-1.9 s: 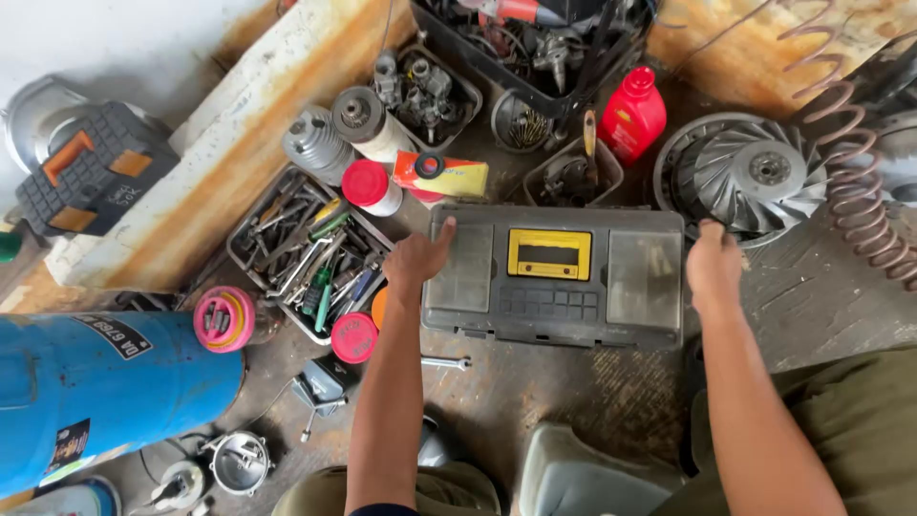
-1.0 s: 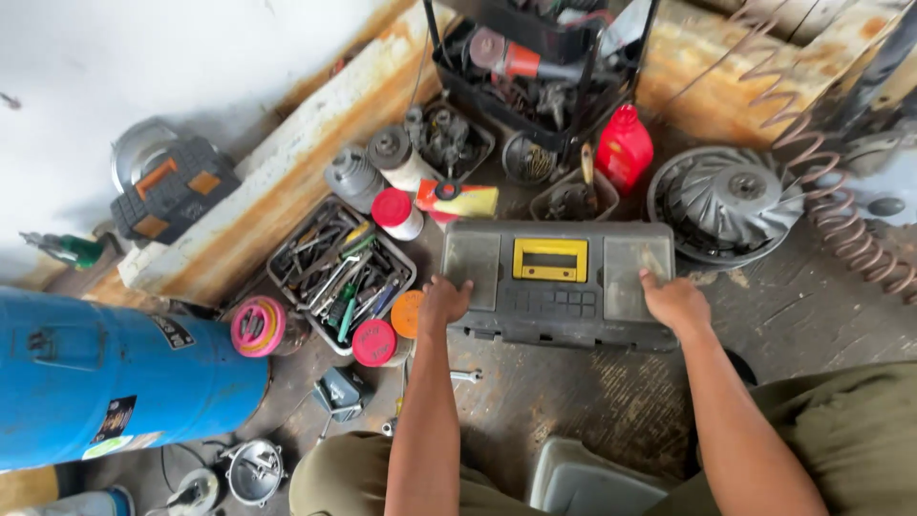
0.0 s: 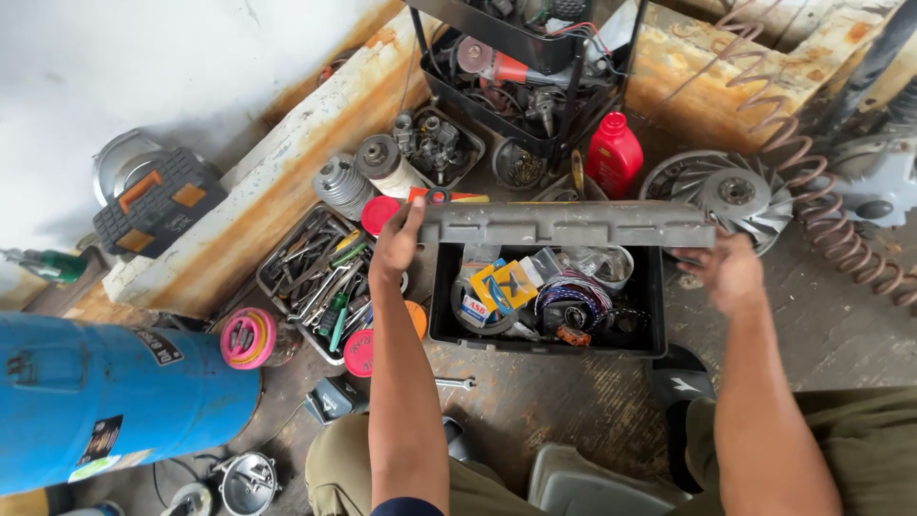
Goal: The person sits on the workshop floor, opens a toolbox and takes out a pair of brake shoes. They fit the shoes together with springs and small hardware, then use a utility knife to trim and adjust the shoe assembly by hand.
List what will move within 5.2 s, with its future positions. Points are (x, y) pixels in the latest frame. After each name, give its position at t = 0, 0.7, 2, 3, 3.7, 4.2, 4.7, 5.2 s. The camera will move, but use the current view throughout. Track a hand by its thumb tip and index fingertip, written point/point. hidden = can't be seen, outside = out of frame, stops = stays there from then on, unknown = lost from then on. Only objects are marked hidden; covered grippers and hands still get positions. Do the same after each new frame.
grey toolbox lid: (565, 224) (557, 187) (572, 149) (556, 127) stops
yellow and blue parts packets: (504, 285) (504, 285) (504, 285) (504, 285) (504, 285) (505, 271) (497, 256) (489, 239)
purple braided wire coil: (573, 305) (573, 305) (573, 305) (573, 305) (573, 305) (558, 304) (558, 283) (558, 283)
crumpled clear plastic bag: (585, 261) (585, 261) (585, 261) (585, 261) (585, 261) (585, 261) (585, 261) (568, 227)
left hand: (417, 201)/(420, 207) (389, 170)/(416, 172) (466, 120)/(467, 117) (457, 190)/(448, 179) (450, 253)/(459, 236) (468, 248)/(477, 238) (527, 263)/(528, 253) (577, 267)/(578, 252)
right hand: (719, 242)/(708, 218) (637, 207)/(664, 183) (680, 192)/(692, 177) (549, 254)/(544, 254) (562, 337)/(567, 333) (568, 298)/(585, 303) (640, 304)/(648, 307) (620, 278)/(614, 264)

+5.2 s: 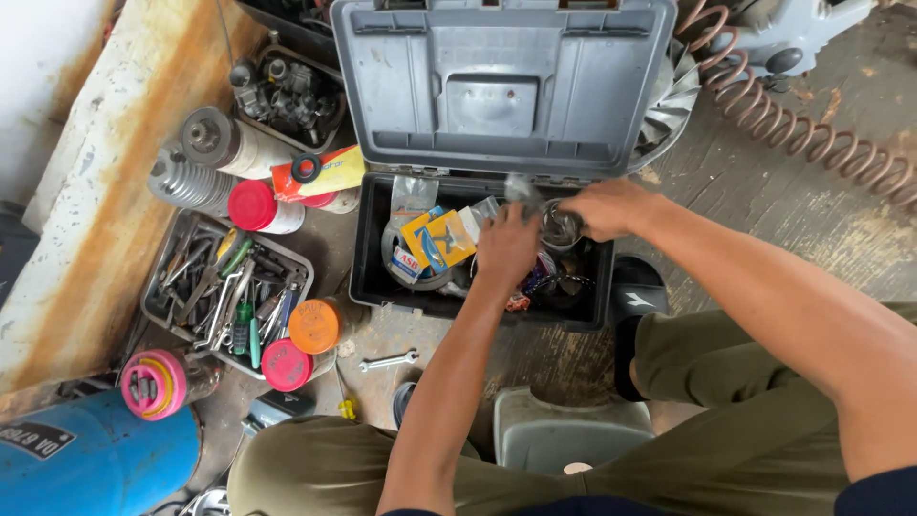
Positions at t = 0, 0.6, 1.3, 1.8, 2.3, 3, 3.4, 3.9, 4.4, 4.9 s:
small open tin can: (560, 226) (560, 226) (560, 226) (560, 226) (560, 226) (606, 199) (646, 216) (632, 214) (657, 227) (657, 227)
crumpled clear plastic bag: (521, 193) (507, 195) (534, 190) (534, 199) (522, 205) (506, 214) stops
left hand: (538, 234)/(535, 216) (530, 228)/(517, 213) (536, 200)/(539, 193) (499, 210)/(503, 200) (512, 213)/(519, 194) (493, 226)/(495, 225) (533, 228)/(489, 211) (515, 249)/(488, 220) (507, 237)/(498, 216) (475, 262)/(475, 232)
right hand: (585, 231)/(573, 217) (579, 213)/(564, 206) (564, 198)/(565, 195) (572, 212)/(572, 206) (580, 244)/(549, 202) (643, 215)/(603, 171) (687, 245)/(641, 200) (659, 236)/(634, 201) (542, 293)/(547, 250) (529, 262)/(535, 248)

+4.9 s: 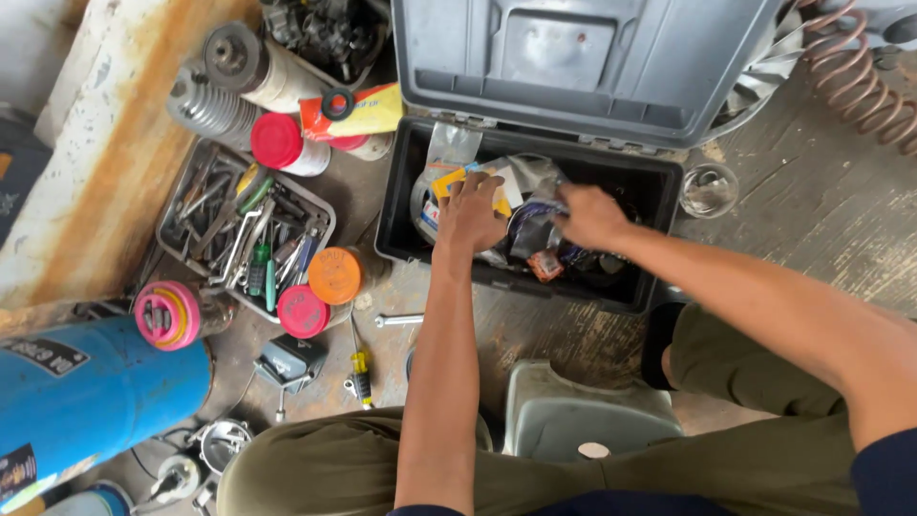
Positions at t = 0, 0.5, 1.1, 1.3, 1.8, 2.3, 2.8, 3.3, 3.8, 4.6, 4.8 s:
large grey flat ring: (434, 205) (434, 205) (434, 205) (434, 205) (434, 205) (451, 239) (463, 228) (476, 240) (502, 225) (498, 231) (564, 243)
yellow and blue parts packets: (466, 191) (472, 189) (472, 195) (472, 194) (476, 210) (474, 221) (481, 222) (505, 234) (498, 233) (496, 243) (525, 288)
purple braided wire coil: (545, 229) (588, 210) (590, 215) (579, 244) stops
left hand: (498, 216)/(500, 183) (509, 229)/(501, 192) (495, 237)/(496, 193) (491, 234)/(489, 192) (441, 232)/(433, 219) (438, 249)/(428, 250) (446, 222)/(440, 224) (428, 228)/(440, 213) (481, 239)/(477, 212) (500, 233)/(482, 211) (540, 252)/(531, 231)
right hand: (555, 222)/(562, 208) (600, 189)/(593, 175) (603, 179)/(599, 171) (585, 179)/(574, 167) (548, 178)/(541, 166) (515, 181)/(497, 174) (502, 225)/(467, 203) (511, 202)/(464, 213) (536, 188)/(514, 196) (521, 196)/(523, 189) (565, 205)/(563, 199)

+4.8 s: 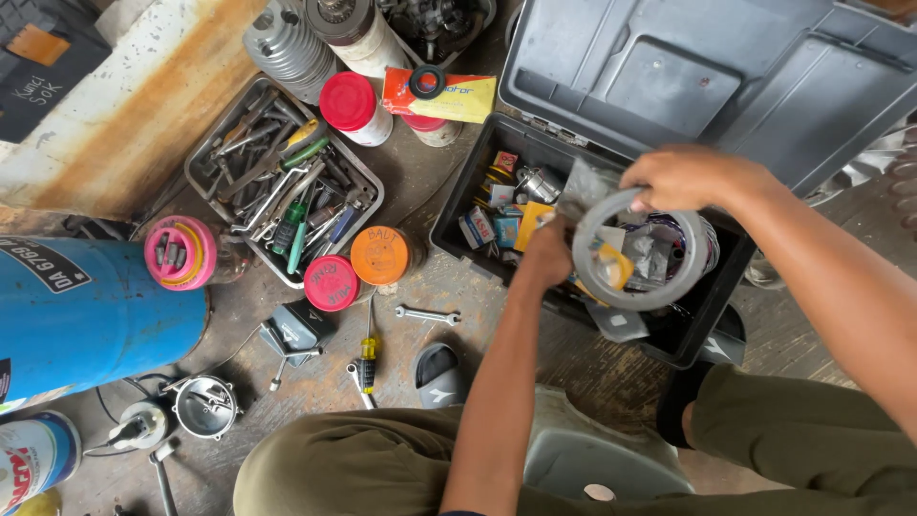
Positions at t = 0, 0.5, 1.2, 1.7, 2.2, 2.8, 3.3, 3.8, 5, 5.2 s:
large grey flat ring: (639, 249) (674, 260) stops
curved metal brake shoe: hidden hidden hidden hidden hidden hidden (531, 208) (549, 185) (478, 160) (471, 160)
left hand: (586, 253)/(581, 230) (548, 226)/(518, 214) (519, 242)/(514, 239) (515, 229)/(498, 212) (523, 213)/(489, 214) (498, 200)/(466, 189) (491, 227)/(468, 215) (495, 225)/(479, 197) (452, 180)/(463, 170) (445, 179)/(458, 170)
right hand: (637, 212)/(633, 205) (666, 225)/(665, 202) (577, 248)/(551, 235) (581, 263)/(575, 254) (595, 267)/(587, 268) (532, 220)/(522, 203) (550, 181)/(548, 175) (574, 135)/(562, 129) (535, 229)/(537, 233) (527, 243)/(537, 235)

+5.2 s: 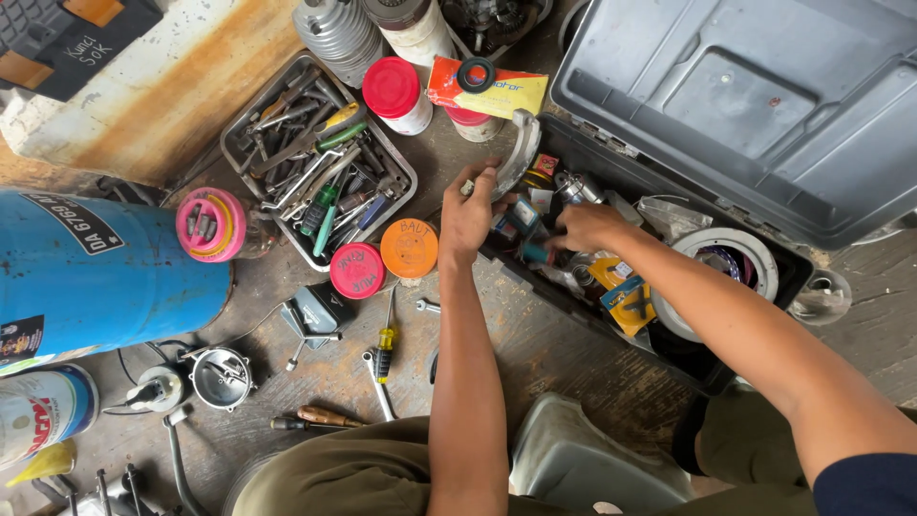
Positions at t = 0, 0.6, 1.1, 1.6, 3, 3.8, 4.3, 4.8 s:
curved metal brake shoe: (519, 152) (523, 151) (527, 149) (523, 114) (495, 107) (499, 107) (504, 103) (517, 92)
curved metal brake shoe: hidden (571, 212) (583, 190) (552, 182) (510, 180) (511, 183) (513, 179) (523, 172)
clear bag of small parts: hidden hidden (543, 243) (543, 243) (574, 172) (560, 164) stops
small blue parts box: (537, 251) (537, 251) (537, 251) (537, 251) (537, 251) (564, 228) (566, 216) (560, 216)
left hand: (490, 168)/(502, 161) (494, 166)/(505, 160) (502, 164)/(513, 155) (506, 149)/(516, 138) (483, 152)/(481, 137) (487, 151)/(487, 136) (492, 148)/(490, 131) (498, 136)/(494, 123)
right hand: (557, 244)/(567, 237) (562, 237)/(574, 207) (592, 202)/(593, 181) (563, 188)/(558, 170) (560, 194)/(569, 171) (575, 232)/(564, 203) (578, 217)/(560, 201) (689, 264)/(657, 246)

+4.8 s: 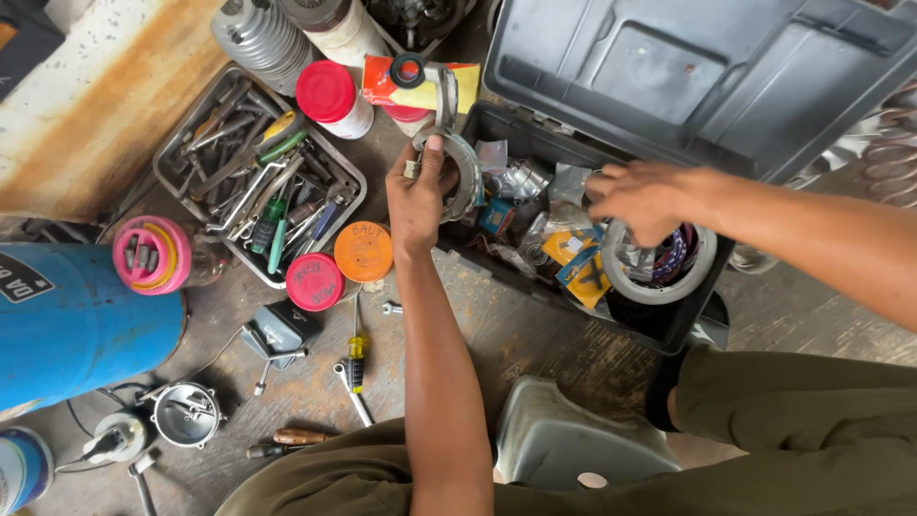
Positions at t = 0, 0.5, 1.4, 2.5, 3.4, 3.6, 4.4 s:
large grey flat ring: (659, 251) (641, 226) (514, 182) stops
yellow and blue parts packets: (579, 267) (579, 267) (579, 254) hidden (510, 182) stops
curved metal brake shoe: (446, 95) (430, 98) (442, 80) (453, 79) (450, 77) (452, 74) (458, 74)
white card packet: hidden hidden hidden (588, 235) (573, 229) (563, 214) hidden
left hand: (434, 140)/(430, 127) (422, 144)/(418, 131) (429, 122)/(424, 110) (438, 123)/(433, 111) (435, 120)/(433, 110) (437, 118)/(437, 109) (442, 118)/(441, 110)
right hand: (640, 238)/(608, 225) (617, 199)/(596, 194) (608, 264)/(562, 243) (557, 200)/(542, 194) (607, 261)/(572, 227) (600, 234)/(576, 221) (583, 205)/(575, 193)

